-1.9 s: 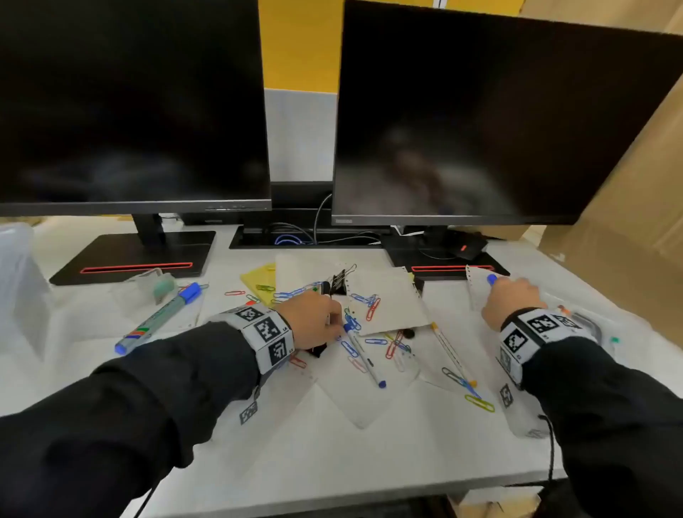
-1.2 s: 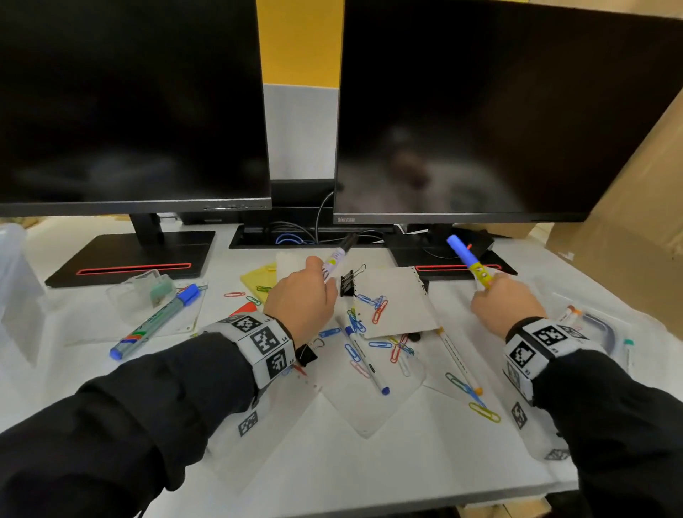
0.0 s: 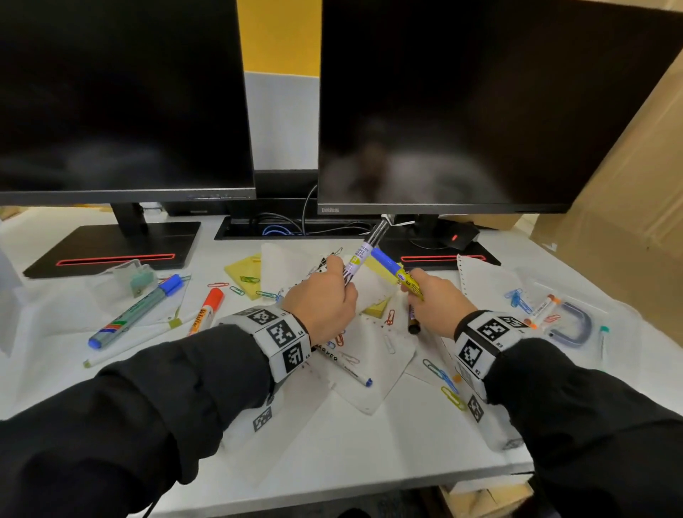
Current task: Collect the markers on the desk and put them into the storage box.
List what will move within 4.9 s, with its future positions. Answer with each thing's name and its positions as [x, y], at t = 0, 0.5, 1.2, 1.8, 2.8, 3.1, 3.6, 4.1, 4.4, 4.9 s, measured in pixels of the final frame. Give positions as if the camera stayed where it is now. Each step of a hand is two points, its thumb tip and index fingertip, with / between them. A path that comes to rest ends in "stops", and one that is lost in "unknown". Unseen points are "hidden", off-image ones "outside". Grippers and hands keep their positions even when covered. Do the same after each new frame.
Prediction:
yellow marker with blue cap: [398, 272] [389, 294] [396, 286] [348, 229] [302, 232] [278, 240] [266, 263] [241, 258] [250, 270] [291, 277]
white marker with black cap: [361, 255] [360, 266] [358, 269] [343, 206] [334, 228] [311, 235] [281, 267] [263, 243] [258, 251] [296, 257]
gold marker with black cap: [413, 315] [406, 300] [421, 279] [363, 222] [322, 213] [291, 231] [266, 233] [240, 234] hidden hidden
thick marker with orange cap: [205, 313] [205, 313] [205, 313] [205, 313] [205, 313] [205, 313] [218, 297] [232, 280] [269, 326] [304, 333]
grey-green marker with blue cap: [136, 312] [136, 312] [136, 312] [136, 312] [136, 312] [136, 312] [136, 312] [140, 306] [143, 302] [148, 296]
left hand: [352, 277]/[341, 276] [358, 279]/[343, 290] [353, 281]/[335, 288] [358, 230]/[360, 251] [330, 330]/[328, 331] [311, 337]/[326, 327] [209, 318]/[202, 304] [239, 255]/[248, 273] [185, 287]/[174, 292] [146, 312]/[141, 307]
right hand: [409, 293]/[404, 281] [399, 302]/[410, 303] [408, 301]/[427, 309] [338, 269]/[343, 259] [283, 220]/[282, 232] [275, 270]/[269, 262] [276, 280]/[291, 277] [226, 279]/[237, 283] [247, 294]/[261, 305] [283, 298]/[283, 298]

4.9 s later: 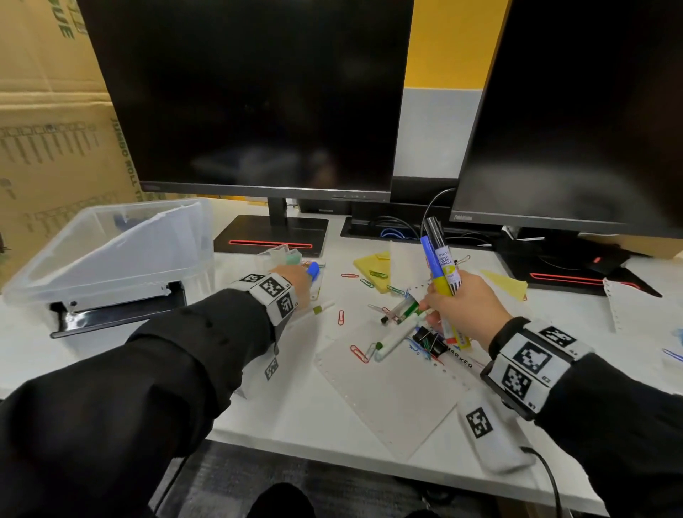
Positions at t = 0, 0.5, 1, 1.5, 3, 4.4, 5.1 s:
yellow marker with blue cap: [438, 276] [436, 290] hidden hidden hidden hidden hidden
white marker with black cap: [445, 257] [464, 237] [483, 235] [483, 247] hidden hidden hidden
thick marker with orange cap: [448, 329] [443, 304] [437, 280] [441, 286] hidden [213, 306] hidden
grey-green marker with blue cap: [308, 276] [430, 247] [462, 251] [463, 261] hidden hidden hidden
left hand: [305, 288]/[297, 284] [427, 273]/[436, 269] [424, 337]/[403, 317] [417, 330]/[409, 329] unknown
right hand: [426, 294]/[429, 294] [408, 244]/[401, 250] [434, 249]/[439, 250] [434, 253]/[437, 257] unknown

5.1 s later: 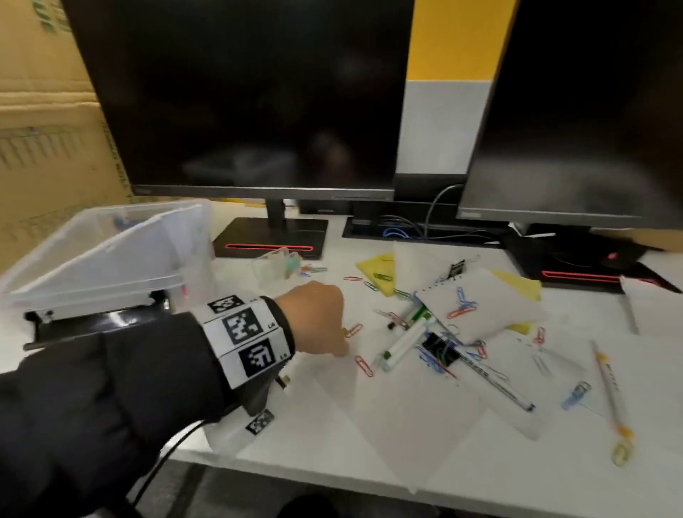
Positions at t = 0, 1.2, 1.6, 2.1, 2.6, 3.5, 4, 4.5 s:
thin white marker with olive band: hidden [429, 340] [431, 309] [433, 293] [490, 254] hidden hidden hidden
thin white marker with yellow-orange band: [613, 390] [546, 301] [488, 352] [496, 313] [477, 240] [525, 248] hidden hidden
thin white marker with blue band: [486, 376] [486, 376] [486, 376] [490, 320] [463, 247] [511, 236] [513, 238] [530, 229]
thin white marker with mint band: [406, 347] hidden hidden [448, 298] [507, 257] [542, 267] [536, 263] [530, 258]

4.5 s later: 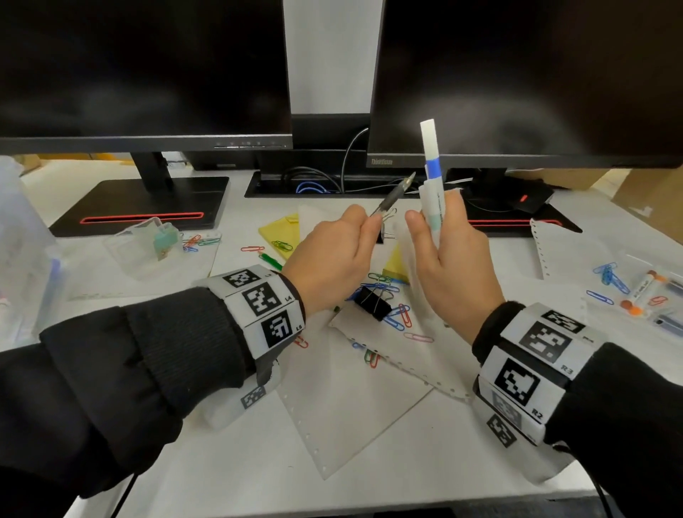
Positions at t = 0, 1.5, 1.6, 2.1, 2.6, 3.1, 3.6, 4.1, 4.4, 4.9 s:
thin white marker with yellow-orange band: hidden [447, 185] [447, 190] [427, 190] hidden hidden hidden hidden [416, 168] [383, 135]
thin white marker with blue band: [433, 176] [430, 183] [419, 182] [408, 184] [424, 200] [424, 204] [425, 205] [419, 197] [407, 159] [362, 128]
thin white marker with mint band: [433, 214] [440, 222] [436, 226] [398, 206] [400, 209] [399, 213] [401, 213] [397, 207] [385, 177] [347, 149]
pen with dark grip: [393, 197] [408, 193] [439, 163] hidden hidden hidden hidden hidden hidden hidden
thin white marker with teal band: hidden hidden hidden hidden hidden hidden hidden [640, 240] [644, 188] [494, 223]
thin white marker with orange band: [641, 293] [641, 293] [641, 293] [641, 293] [641, 293] [641, 293] [646, 260] [650, 228] [623, 195] [475, 204]
left hand: [381, 210]/[369, 238] [416, 246]/[431, 223] [411, 246]/[420, 246] [400, 218]/[387, 233] [399, 227]/[384, 232] [402, 232]/[387, 236] [401, 228]/[385, 237] [400, 222]/[384, 239] [409, 202]/[391, 226] [415, 191]/[397, 207]
right hand: [409, 206]/[422, 213] [392, 207]/[384, 217] [385, 211]/[370, 229] [581, 252]/[580, 260] [671, 308]/outside [662, 298]/[677, 300] [609, 293]/[643, 305] [636, 269]/[647, 286] [625, 221]/[618, 240] [379, 218]/[384, 257]

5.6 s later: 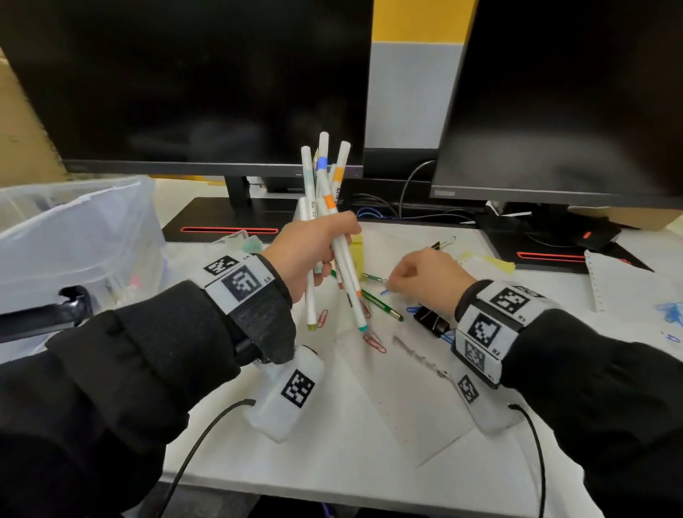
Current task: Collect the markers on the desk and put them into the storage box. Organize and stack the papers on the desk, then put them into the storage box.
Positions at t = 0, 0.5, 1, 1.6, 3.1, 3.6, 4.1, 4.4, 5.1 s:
thin white marker with olive band: [308, 272] [297, 280] [315, 271] hidden hidden [346, 190] hidden hidden hidden
thin white marker with yellow-orange band: [337, 182] [304, 201] hidden hidden hidden hidden hidden hidden hidden
thin white marker with blue band: [322, 182] [282, 201] [303, 187] hidden hidden hidden hidden hidden hidden
thin white marker with mint band: [309, 192] [277, 211] [301, 201] hidden hidden hidden hidden hidden hidden
thin white marker with green band: hidden hidden hidden hidden [393, 197] [336, 185] hidden hidden hidden
thin white marker with teal band: [350, 286] [320, 291] [336, 283] hidden [414, 200] [364, 213] hidden hidden hidden
thin white marker with orange band: [339, 235] [310, 250] [325, 234] hidden hidden [325, 291] hidden hidden hidden
green pencil: [374, 300] [365, 260] [351, 206] hidden [449, 158] [376, 142] hidden hidden hidden
left hand: [361, 228]/[350, 243] [335, 239]/[322, 246] [357, 223]/[347, 230] [389, 242]/[390, 214] [395, 286]/[402, 259] [379, 267]/[371, 255] unknown
right hand: [387, 279]/[390, 280] [378, 277]/[383, 285] [354, 251]/[344, 273] [343, 218]/[350, 211] [359, 196]/[353, 208] [361, 182]/[349, 198] unknown

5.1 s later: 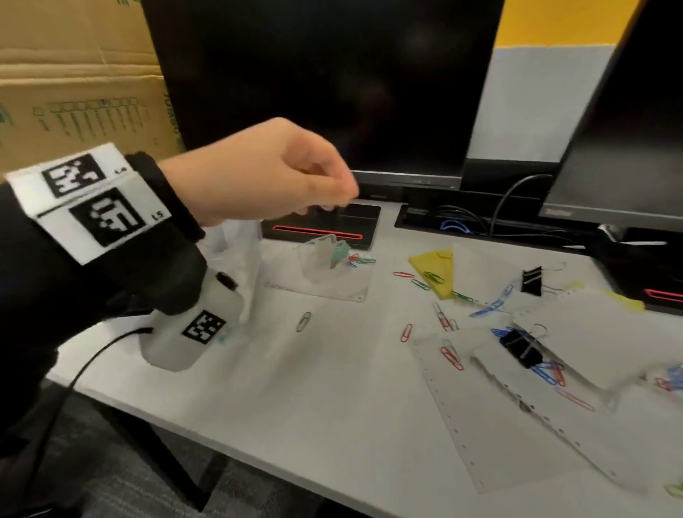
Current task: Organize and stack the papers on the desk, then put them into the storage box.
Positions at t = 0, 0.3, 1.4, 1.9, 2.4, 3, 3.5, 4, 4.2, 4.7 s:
small perforated white paper: [598, 336] [598, 336] [589, 315] [584, 287] [578, 278] [656, 285] [588, 323] [579, 261] [581, 263] [577, 266]
perforated white paper sheet: [566, 401] [566, 401] [593, 408] [547, 387] [493, 317] [565, 248] [566, 296] [583, 251] stops
large perforated white paper sheet: [491, 422] [491, 422] [491, 422] [491, 422] [491, 422] [491, 422] [491, 422] [487, 387] [489, 390] [467, 382]
large black binder clip: [522, 348] [522, 348] [522, 348] [520, 349] [542, 356] [560, 362] stops

